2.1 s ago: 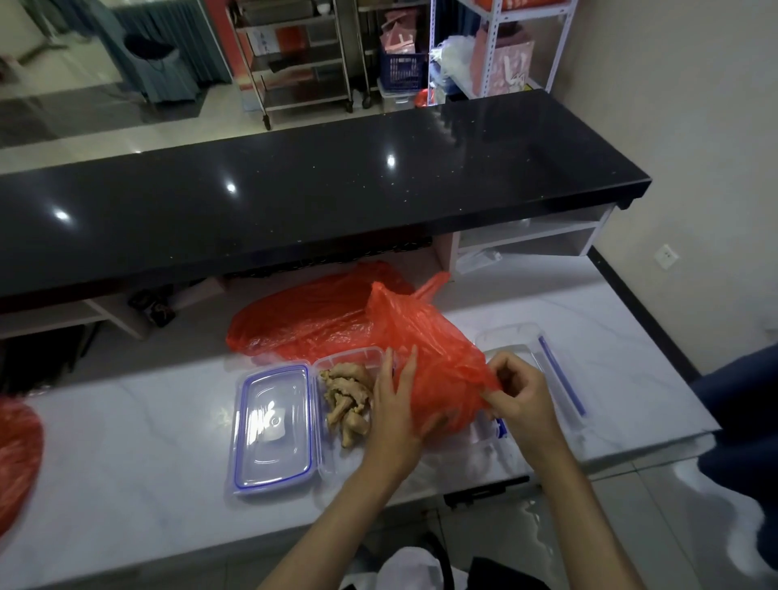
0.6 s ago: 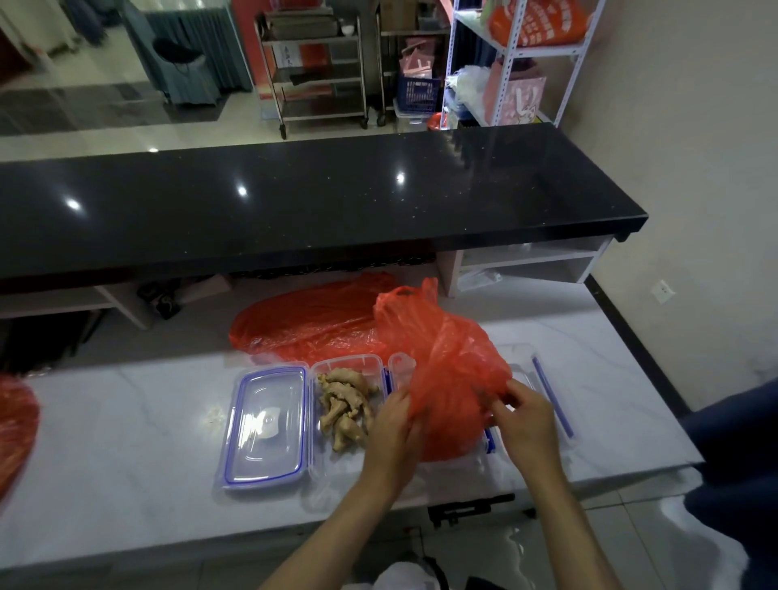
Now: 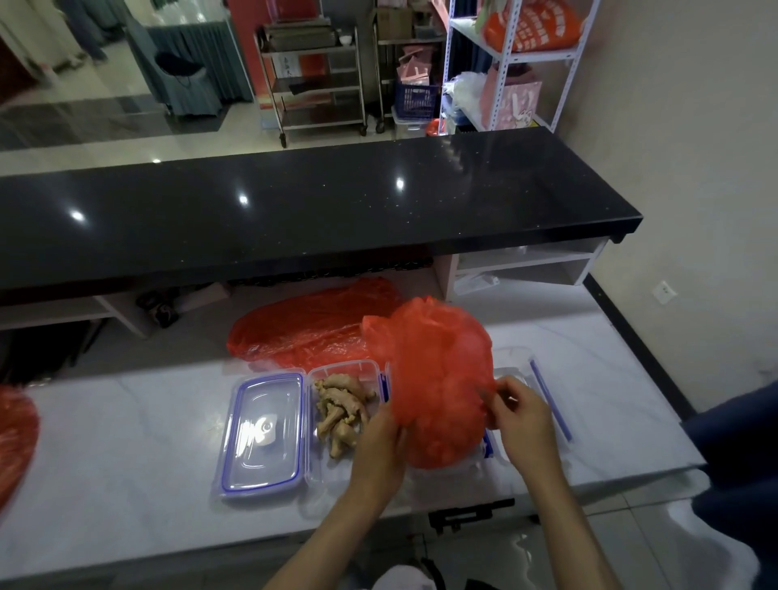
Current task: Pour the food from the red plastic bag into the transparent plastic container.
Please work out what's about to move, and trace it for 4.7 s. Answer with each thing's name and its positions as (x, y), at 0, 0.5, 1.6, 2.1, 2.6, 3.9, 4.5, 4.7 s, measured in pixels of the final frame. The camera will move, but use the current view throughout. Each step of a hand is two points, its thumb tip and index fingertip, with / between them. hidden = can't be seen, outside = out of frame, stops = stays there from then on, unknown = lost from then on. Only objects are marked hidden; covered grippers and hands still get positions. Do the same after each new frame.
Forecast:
red plastic bag: (438, 380) (433, 383) (433, 376) (441, 366) (434, 348) (449, 344) (438, 352) (437, 347)
left hand: (412, 410)/(416, 406) (435, 422)/(420, 387) (405, 433)/(413, 417) (413, 399)/(415, 396) (406, 393)/(412, 400) (429, 415)/(420, 376) (435, 428)/(426, 403) (408, 413)/(420, 407)
right hand: (484, 386)/(482, 399) (463, 430)/(470, 420) (473, 399)/(471, 398) (465, 420)/(465, 404) (457, 403)/(468, 384) (488, 385)/(484, 382) (469, 396)/(467, 395) (470, 384)/(467, 383)

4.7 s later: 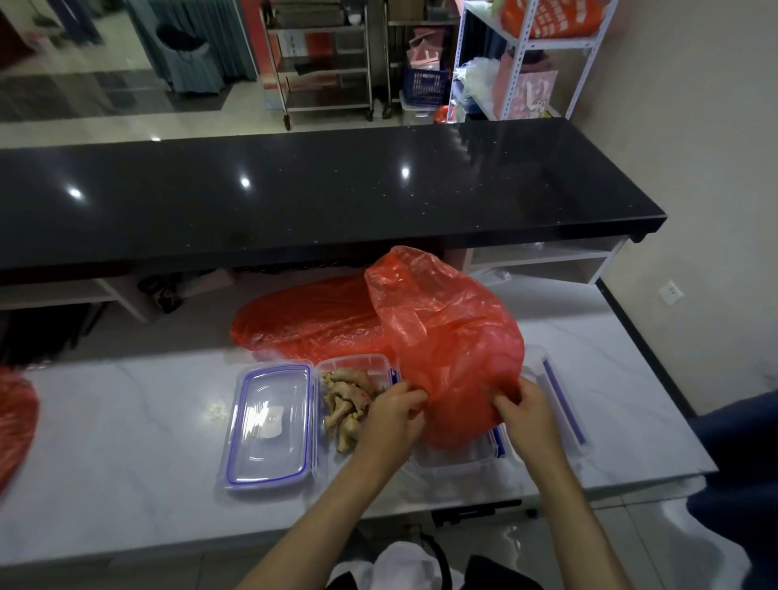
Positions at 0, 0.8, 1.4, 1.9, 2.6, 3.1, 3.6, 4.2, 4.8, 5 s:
red plastic bag: (452, 344) (457, 349) (483, 326) (482, 323) (486, 312) (483, 299) (376, 296) (289, 338) (217, 354) (197, 370)
pale yellow food pieces: hidden (450, 443) (449, 442) (448, 438) (441, 410) stops
left hand: (420, 410)/(433, 405) (410, 402)/(413, 398) (441, 384)/(428, 377) (414, 358)/(418, 361) (412, 329)/(417, 325) (453, 369)/(428, 308) (317, 315)/(329, 309) (259, 378)/(256, 344) (189, 379)/(198, 353) (177, 381)/(192, 362)
right hand: (486, 384)/(483, 383) (485, 399)/(485, 405) (498, 387)/(495, 385) (497, 388)/(494, 387) (496, 365)/(492, 364) (478, 350)/(462, 355) (467, 345)/(480, 327) (300, 389)/(302, 367) (252, 321)/(257, 292) (216, 353)/(238, 321)

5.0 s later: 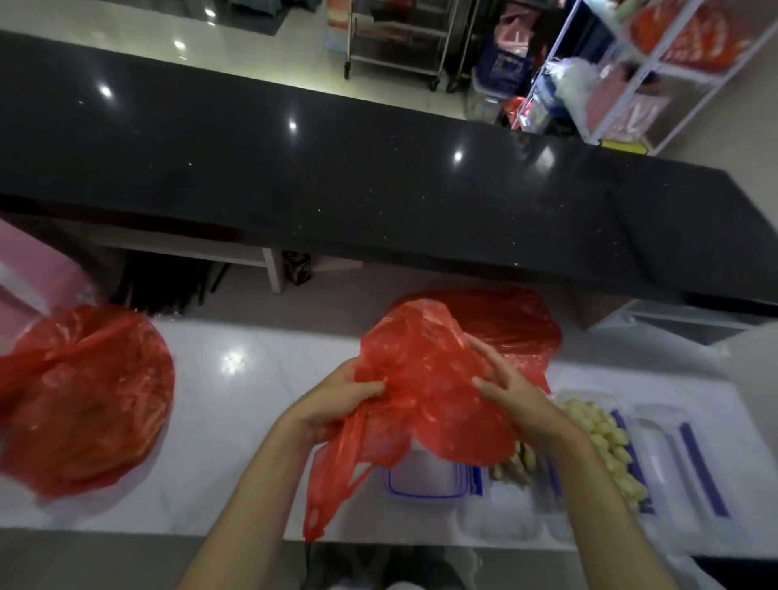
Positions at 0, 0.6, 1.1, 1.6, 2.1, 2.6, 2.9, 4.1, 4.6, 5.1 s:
red plastic bag: (419, 389) (483, 359) (478, 337) stops
red plastic bag: (85, 399) (85, 399) (85, 399) (85, 399) (85, 399) (115, 394) (132, 394) (269, 403) (265, 413) (265, 414)
left hand: (387, 392)/(403, 375) (446, 380)/(446, 345) (413, 326)/(396, 321) (411, 340)/(387, 315) (276, 397)/(271, 384) (60, 391)/(61, 363) (68, 380)/(65, 357) (219, 358)/(233, 342) (216, 380)/(208, 367) (219, 394)/(213, 386)
right hand: (456, 381)/(456, 343) (546, 334)/(542, 333) (552, 341)/(551, 346) (571, 339)/(568, 332) (408, 371)/(402, 367) (207, 422)/(203, 420) (177, 435)/(173, 432) (238, 359)/(240, 344) (232, 379)/(225, 369) (245, 379)/(234, 374)

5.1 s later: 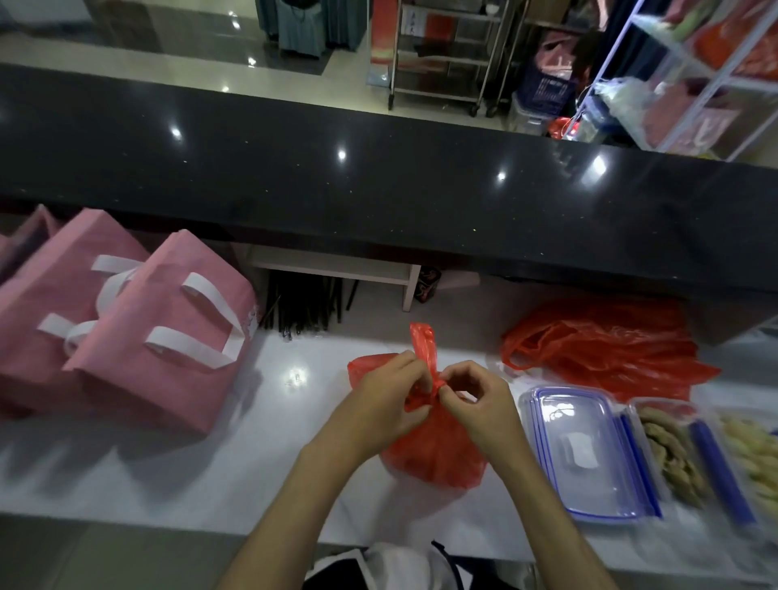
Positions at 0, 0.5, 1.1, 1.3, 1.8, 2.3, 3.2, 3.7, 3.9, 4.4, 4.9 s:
red plastic bag: (428, 428) (426, 437) (427, 447) (428, 450) (417, 455) (428, 432) (414, 416) (439, 428) (463, 430) (643, 487) outside
left hand: (430, 404)/(428, 396) (423, 407)/(417, 416) (422, 445)/(420, 439) (413, 458)/(417, 456) (411, 430)/(430, 393) (396, 406)/(405, 393) (325, 366)/(332, 371) (411, 416)/(421, 410) (463, 420)/(477, 420) outside outside
right hand: (443, 391)/(439, 385) (437, 394)/(442, 408) (456, 398)/(431, 420) (455, 397)/(449, 432) (409, 442)/(411, 421) (499, 400)/(503, 388) (511, 387)/(512, 382) (492, 428)/(484, 422) (505, 421)/(502, 408) outside outside

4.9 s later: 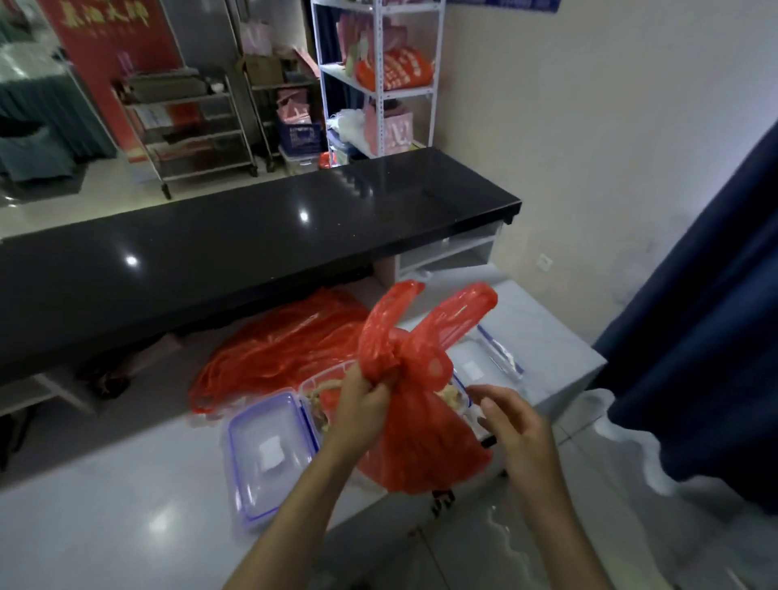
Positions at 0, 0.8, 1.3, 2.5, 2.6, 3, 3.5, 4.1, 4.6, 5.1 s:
red plastic bag: (416, 408) (499, 312) (492, 329) (475, 314) (477, 312) (479, 322) (468, 328) (493, 304) (488, 321) (492, 314)
left hand: (393, 368)/(408, 360) (473, 275)/(480, 272) (471, 302)/(460, 299) (490, 335)/(467, 305) (511, 331)/(488, 302) (484, 329)/(491, 329) (504, 355)/(493, 322) (490, 288)/(505, 278) (513, 352)/(478, 313) (501, 316)/(481, 305)
right hand: (482, 401)/(468, 390) (555, 320)/(538, 322) (524, 321)/(523, 336) (510, 339)/(500, 326) (508, 343)/(507, 335) (505, 337)/(494, 311) (491, 340)/(474, 321) (514, 291)/(505, 308) (506, 336)/(492, 327) (508, 326)/(500, 329)

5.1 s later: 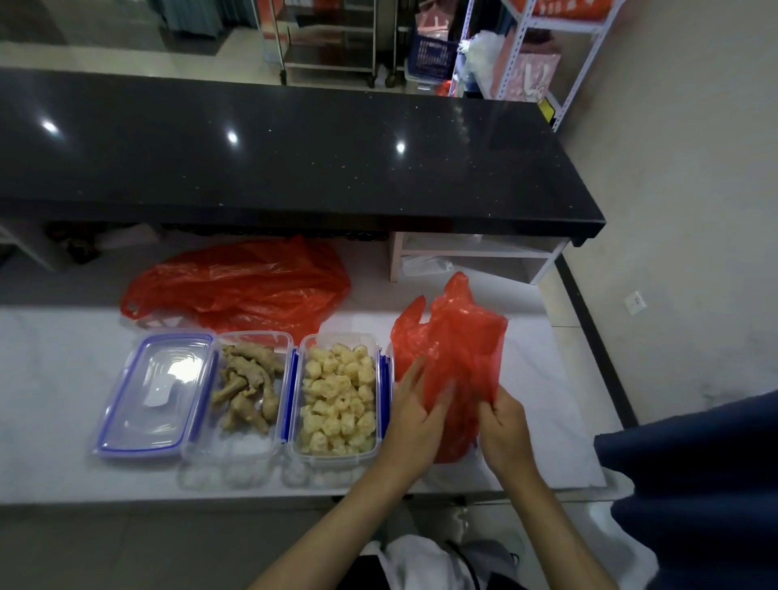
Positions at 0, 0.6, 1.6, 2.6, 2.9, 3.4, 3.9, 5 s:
red plastic bag: (453, 365) (453, 361) (461, 367) (469, 355) (466, 339) (477, 350) (485, 341) (478, 319)
left hand: (455, 377)/(444, 346) (443, 381)/(450, 354) (426, 384)/(441, 367) (443, 417)/(455, 368) (443, 394)/(456, 357) (466, 389)/(457, 355) (441, 383)/(460, 351) (460, 380)/(453, 343)
right hand: (471, 389)/(458, 387) (469, 390)/(451, 403) (493, 396)/(483, 403) (477, 395)/(475, 383) (490, 381)/(481, 379) (489, 371)/(484, 367) (493, 380)/(489, 368) (503, 360)/(491, 372)

